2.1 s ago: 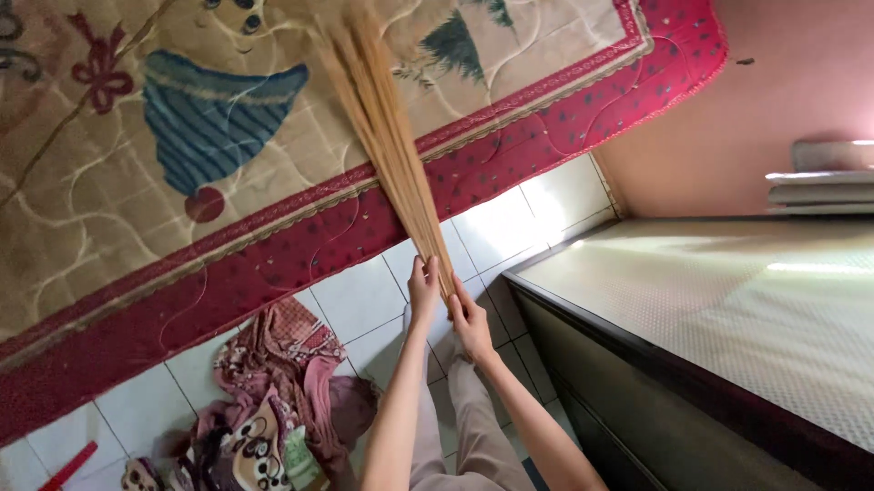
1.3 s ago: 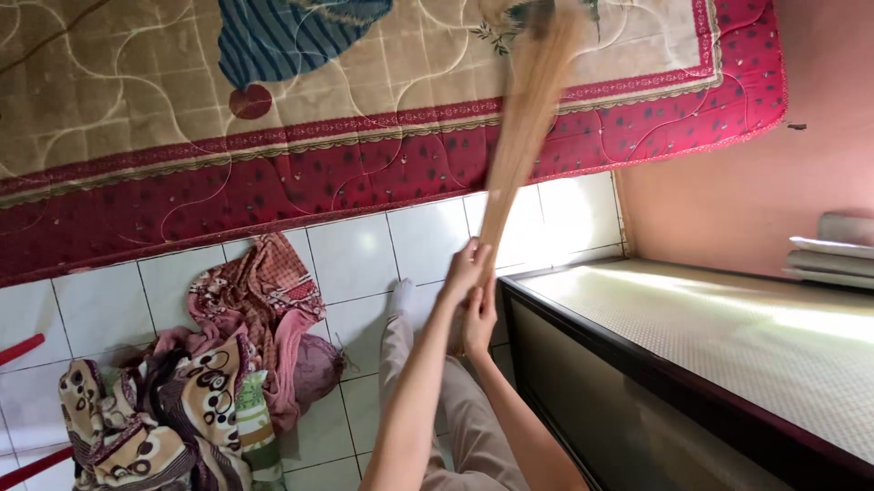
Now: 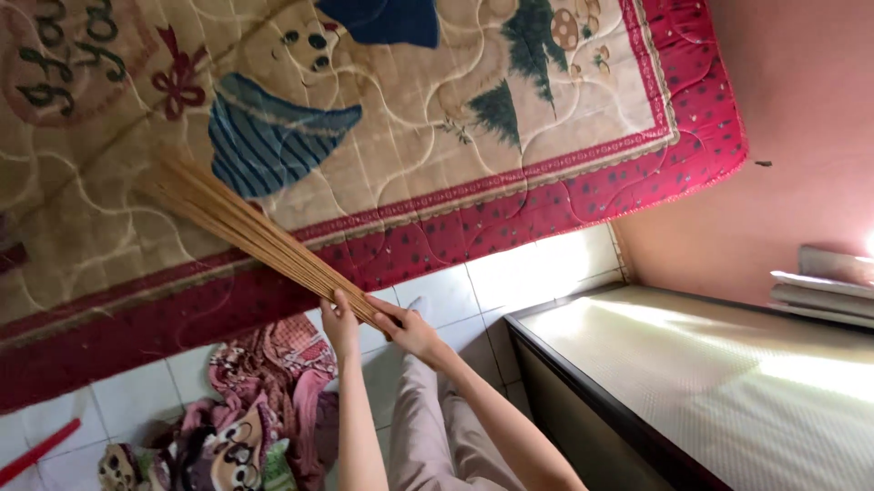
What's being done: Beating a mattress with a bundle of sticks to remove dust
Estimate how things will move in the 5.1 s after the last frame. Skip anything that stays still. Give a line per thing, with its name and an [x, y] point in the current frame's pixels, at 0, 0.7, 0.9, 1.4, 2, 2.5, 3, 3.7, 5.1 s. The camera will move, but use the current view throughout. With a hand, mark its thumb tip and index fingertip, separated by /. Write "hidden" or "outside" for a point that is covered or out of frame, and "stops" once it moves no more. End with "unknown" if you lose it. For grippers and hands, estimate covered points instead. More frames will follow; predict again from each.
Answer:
bundle of thin wooden sticks: [273, 245] [461, 133] [303, 159] [612, 115] [276, 103] [570, 40] [326, 62] outside outside
left hand: [342, 289]/[339, 286] [455, 188]/[450, 191] [350, 210]/[351, 218] [556, 177]/[547, 184] [345, 159]/[349, 161] [549, 90]/[543, 95] [386, 110]/[380, 117] [439, 37]/[436, 46] outside
right hand: [380, 314]/[374, 292] [455, 233]/[462, 219] [381, 237]/[378, 217] [532, 208]/[552, 200] [388, 174]/[382, 159] [533, 118]/[552, 107] [424, 121]/[416, 109] [459, 62]/[466, 43] outside

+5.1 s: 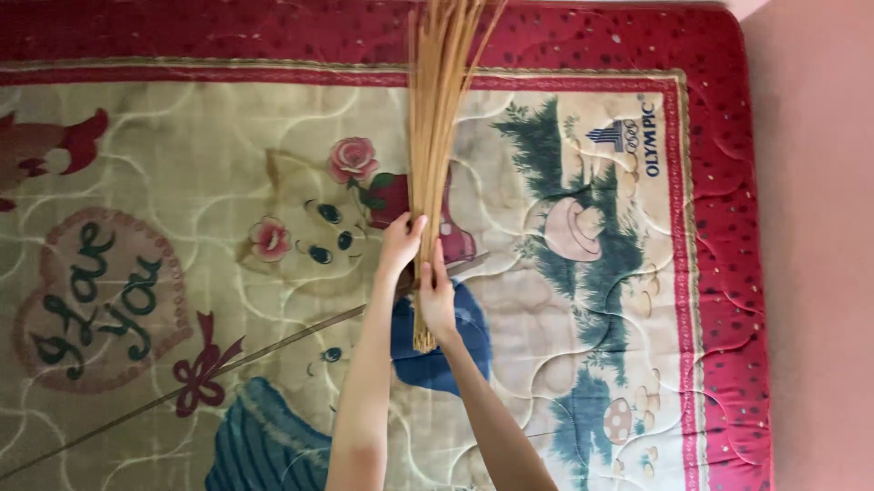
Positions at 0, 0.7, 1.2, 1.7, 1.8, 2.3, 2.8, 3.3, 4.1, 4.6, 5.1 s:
bundle of thin wooden sticks: [430, 170] [306, 175] [460, 196] [343, 214] [457, 207] [287, 318] [533, 311] [251, 387] [335, 402] [491, 439] outside
left hand: [423, 215]/[416, 216] [333, 210]/[335, 211] [444, 242]/[444, 242] [373, 285]/[382, 286] [441, 286]/[437, 285] [332, 361]/[333, 360] [489, 360]/[484, 360] [313, 435]/[316, 428] [365, 460]/[369, 452] outside/[464, 483] outside
right hand: [425, 264]/[439, 239] [355, 256]/[356, 228] [436, 287]/[457, 267] [390, 339]/[400, 305] [431, 344]/[449, 316] [350, 412]/[348, 385] [474, 423]/[493, 401] [343, 482]/[344, 447] outside outside outside

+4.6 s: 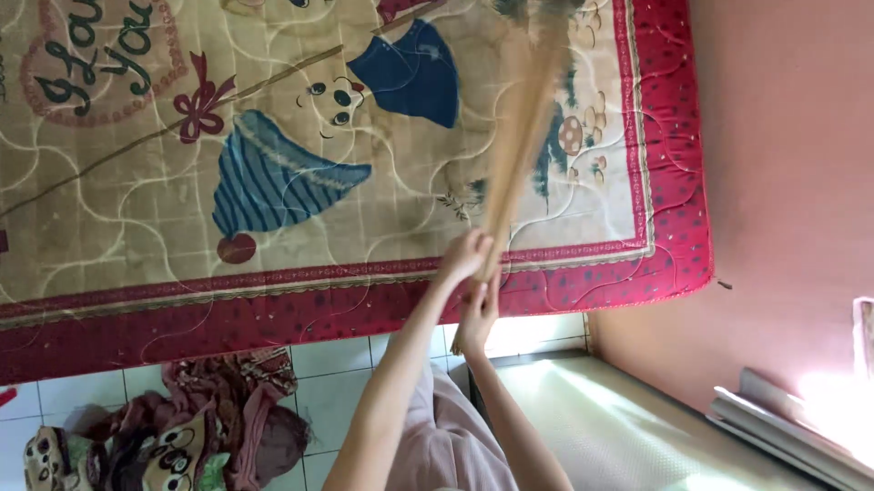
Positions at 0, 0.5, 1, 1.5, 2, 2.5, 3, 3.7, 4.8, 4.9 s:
bundle of thin wooden sticks: [508, 177] [272, 259] [538, 242] [243, 284] [506, 301] [205, 336] [527, 323] [205, 339] [71, 360] [55, 403]
left hand: [489, 237]/[484, 236] [326, 307]/[324, 304] [499, 300]/[491, 301] [306, 344]/[307, 340] [464, 354]/[458, 354] [270, 400]/[273, 386] [484, 379]/[478, 378] [283, 382]/[290, 372] [166, 389]/[171, 378] [149, 409]/[154, 397]
right hand: [481, 284]/[496, 267] [358, 339]/[358, 317] [480, 340]/[496, 327] [334, 377]/[336, 350] [442, 398]/[462, 383] [311, 433]/[310, 399] [462, 424]/[484, 411] [314, 409]/[309, 376] [201, 402]/[210, 393] [186, 416]/[187, 392]

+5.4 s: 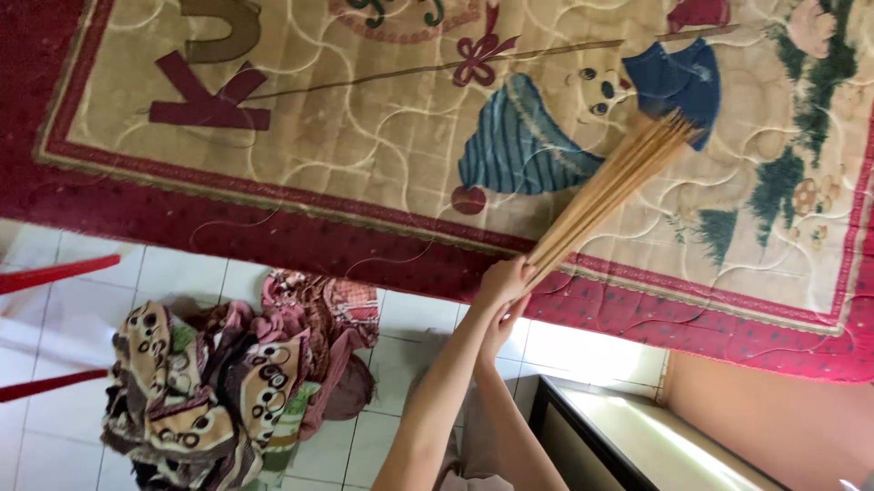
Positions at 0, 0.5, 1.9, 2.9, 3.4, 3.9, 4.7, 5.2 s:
bundle of thin wooden sticks: [576, 225] [271, 214] [640, 153] [656, 105] [453, 13] [710, 26] outside outside
left hand: [532, 266]/[524, 267] [333, 256]/[332, 252] [589, 191]/[578, 195] [614, 142]/[602, 152] [457, 73]/[446, 83] [670, 74]/[662, 80] [515, 24]/[500, 28] [451, 13]/[453, 30]
right hand: [507, 300]/[529, 290] [367, 285]/[363, 262] [563, 215]/[587, 212] [585, 170]/[607, 168] [472, 106]/[485, 89] [643, 105]/[665, 97] [515, 46]/[533, 33] [462, 51]/[473, 35]

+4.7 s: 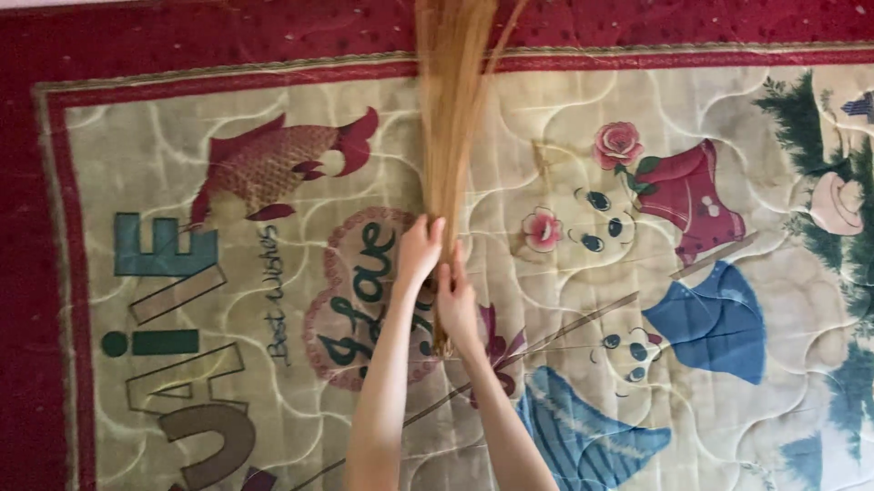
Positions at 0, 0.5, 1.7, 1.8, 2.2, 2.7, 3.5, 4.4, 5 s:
bundle of thin wooden sticks: [442, 175] [336, 195] [442, 232] [530, 262] [351, 295] [540, 351] [423, 403] outside outside
left hand: [439, 219]/[426, 216] [366, 257]/[375, 258] [446, 307]/[452, 309] [508, 320]/[502, 328] [372, 351]/[376, 346] [515, 405]/[512, 408] [441, 474]/[442, 467] outside outside
right hand: [444, 265]/[460, 239] [387, 306]/[396, 274] [454, 363]/[466, 333] [496, 369]/[514, 347] [392, 402]/[398, 370] [494, 466]/[512, 437] outside outside outside

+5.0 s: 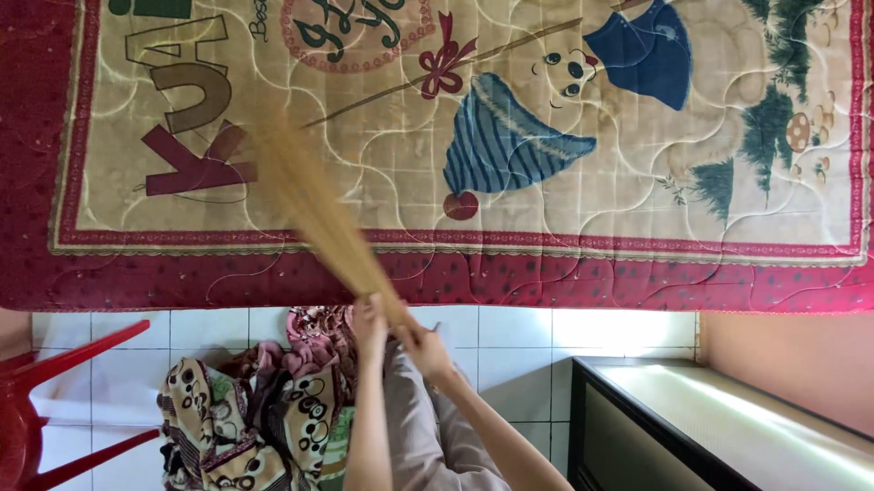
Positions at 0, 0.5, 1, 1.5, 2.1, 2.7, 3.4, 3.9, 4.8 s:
bundle of thin wooden sticks: [335, 243] [542, 233] [291, 266] [556, 282] [305, 304] [492, 231] [212, 363] [307, 240] [348, 172]
left hand: [374, 292]/[376, 290] [514, 277]/[507, 280] [341, 312]/[341, 309] [518, 330]/[510, 328] [357, 356]/[355, 344] [470, 292]/[465, 291] [273, 359]/[279, 350] [336, 270]/[337, 272] [340, 214]/[341, 220]
right hand: [407, 326]/[406, 322] [507, 325]/[523, 309] [369, 344]/[371, 324] [496, 372]/[516, 358] [380, 389]/[382, 363] [456, 339]/[474, 320] [307, 370]/[297, 347] [348, 307]/[349, 284] [326, 261]/[348, 242]

